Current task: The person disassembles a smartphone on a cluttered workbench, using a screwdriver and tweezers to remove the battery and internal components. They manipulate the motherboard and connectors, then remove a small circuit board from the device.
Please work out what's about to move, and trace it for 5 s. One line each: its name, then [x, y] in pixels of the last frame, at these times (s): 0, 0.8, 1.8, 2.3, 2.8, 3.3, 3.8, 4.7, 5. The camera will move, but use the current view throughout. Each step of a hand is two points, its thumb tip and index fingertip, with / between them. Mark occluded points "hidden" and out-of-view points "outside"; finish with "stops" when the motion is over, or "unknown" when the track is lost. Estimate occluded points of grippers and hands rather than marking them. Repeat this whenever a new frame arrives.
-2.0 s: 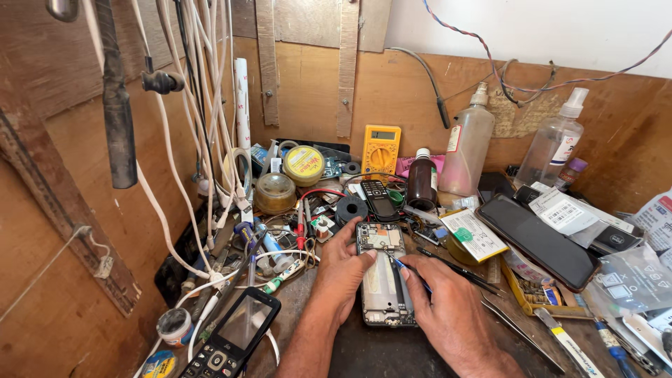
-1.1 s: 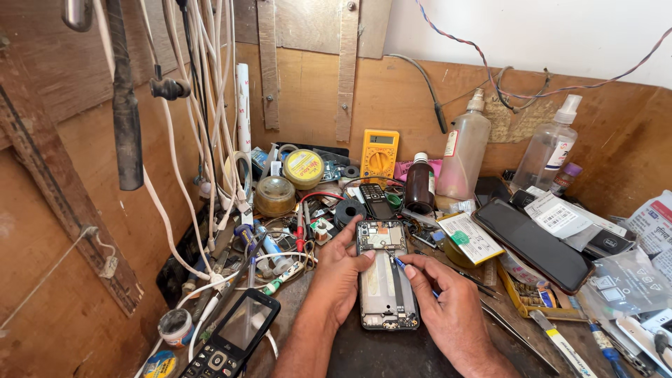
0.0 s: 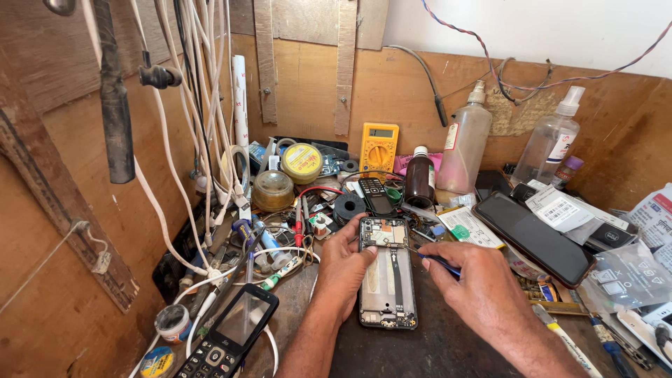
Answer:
opened smartphone chassis: [386, 272] [385, 273] [385, 274] [384, 277] [384, 280] [382, 285] [379, 285] [383, 285] [391, 287]
blue precision screwdriver: [437, 261] [439, 265] [435, 273] [456, 235] [454, 215] [440, 210] [442, 216] [431, 221] [432, 220]
left hand: [376, 250]/[370, 214] [376, 252]/[373, 216] [375, 250]/[371, 214] [372, 253]/[365, 215] [374, 256]/[376, 228] [371, 259]/[365, 233] [370, 261]/[368, 230] [371, 258]/[372, 223] [372, 264]/[376, 226]
right hand: [425, 263]/[422, 246] [428, 267]/[423, 252] [426, 274]/[427, 258] [465, 243]/[457, 236] [449, 218]/[444, 209] [436, 207]/[437, 198] [435, 217]/[461, 186] [424, 221]/[447, 193] [425, 222]/[450, 192]

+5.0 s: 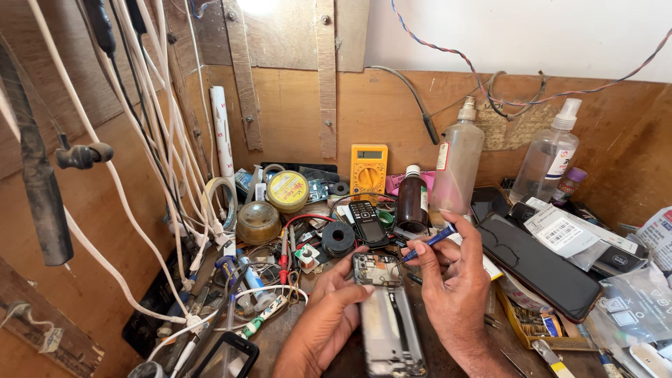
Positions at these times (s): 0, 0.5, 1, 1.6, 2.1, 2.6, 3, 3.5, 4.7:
blue precision screwdriver: [426, 244] [433, 244] [434, 240] [429, 241] [426, 239] [414, 226] [421, 234] [408, 238] [434, 231]
left hand: [366, 291]/[370, 249] [371, 277]/[372, 256] [378, 277]/[377, 255] [382, 276]/[380, 253] [384, 275]/[383, 252] [387, 276]/[385, 252] [385, 277]/[385, 251] [384, 278]/[385, 253] [378, 273]/[377, 251]
right hand: [419, 245]/[444, 213] [427, 244]/[455, 212] [429, 239]/[459, 207] [421, 245]/[450, 210] [419, 243]/[449, 205] [406, 229]/[433, 191] [414, 237]/[444, 200] [401, 242]/[425, 206] [426, 231]/[460, 197]

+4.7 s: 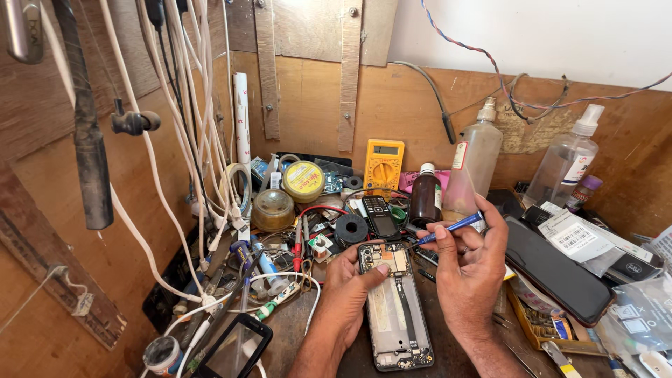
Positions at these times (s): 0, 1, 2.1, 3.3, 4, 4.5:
blue precision screwdriver: [446, 229] [446, 231] [448, 232] [448, 230] [455, 275] [451, 296]
left hand: [387, 268]/[386, 246] [385, 266]/[386, 246] [388, 282]/[377, 233] stops
right hand: [439, 228]/[474, 196] [439, 230]/[469, 199] [439, 233]/[472, 200] [438, 229]/[473, 198] [450, 275]/[467, 251] [459, 308]/[461, 298]

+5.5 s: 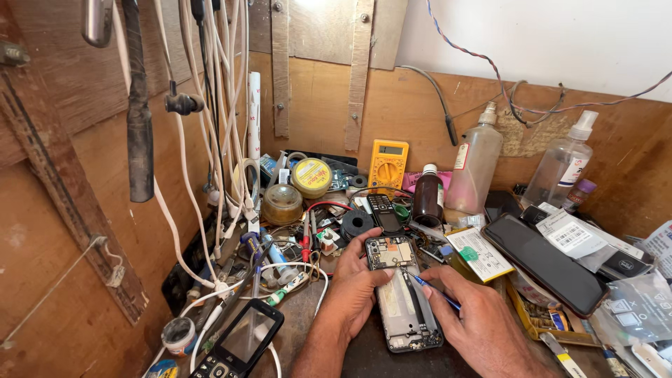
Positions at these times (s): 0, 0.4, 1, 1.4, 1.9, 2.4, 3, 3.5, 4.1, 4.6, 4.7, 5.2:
blue precision screwdriver: [433, 292] [430, 292] [429, 294] [431, 289] [431, 288] [431, 287] [456, 286] [451, 282] [449, 286] [452, 287] [462, 286] [458, 281]
right hand: [421, 288]/[423, 269] [418, 290]/[421, 275] [426, 293]/[423, 278] [429, 289]/[423, 275] [432, 288]/[422, 274] [432, 287]/[423, 275] [445, 280]/[443, 268] [437, 277]/[441, 268] [442, 284]/[437, 270] [445, 286]/[441, 271] [452, 282]/[447, 267] [443, 276]/[444, 267]

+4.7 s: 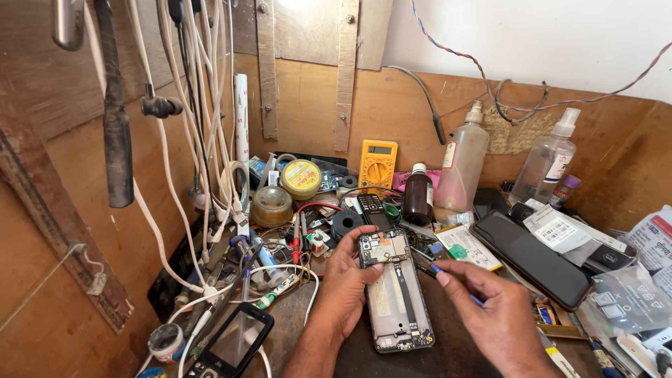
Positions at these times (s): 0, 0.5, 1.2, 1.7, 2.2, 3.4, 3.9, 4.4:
blue precision screwdriver: [454, 283] [449, 279] [447, 276] [448, 272] [441, 274] [444, 284] [441, 278] [445, 282]
right hand: [443, 280]/[439, 265] [434, 275]/[435, 266] [433, 274]/[434, 258] [433, 271]/[432, 254] [430, 273]/[427, 264] [431, 279]/[434, 269] [434, 272]/[426, 271] [434, 278]/[433, 266]

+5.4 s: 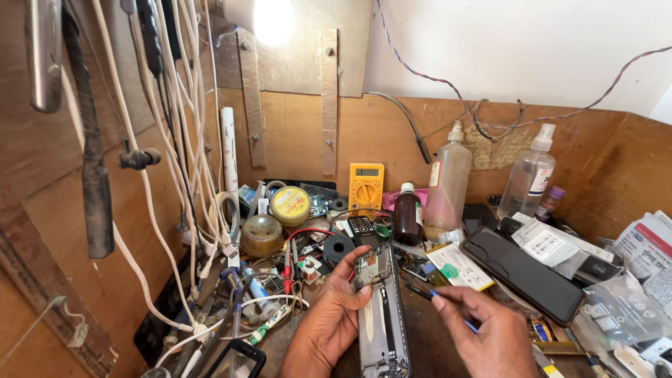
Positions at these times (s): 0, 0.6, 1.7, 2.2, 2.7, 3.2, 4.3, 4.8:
blue precision screwdriver: [452, 311] [435, 318] hidden [443, 314] stops
left hand: [373, 292]/[369, 247] [370, 291]/[364, 246] [366, 285]/[357, 246] [351, 277]/[342, 258] [360, 281]/[350, 261] [366, 280]/[357, 259] stops
right hand: [437, 300]/[440, 291] [425, 317]/[432, 303] [411, 294]/[402, 303] [474, 299]/[471, 289] [480, 310]/[477, 301] [486, 312]/[475, 299] [480, 307]/[482, 303] [485, 311]/[486, 303]

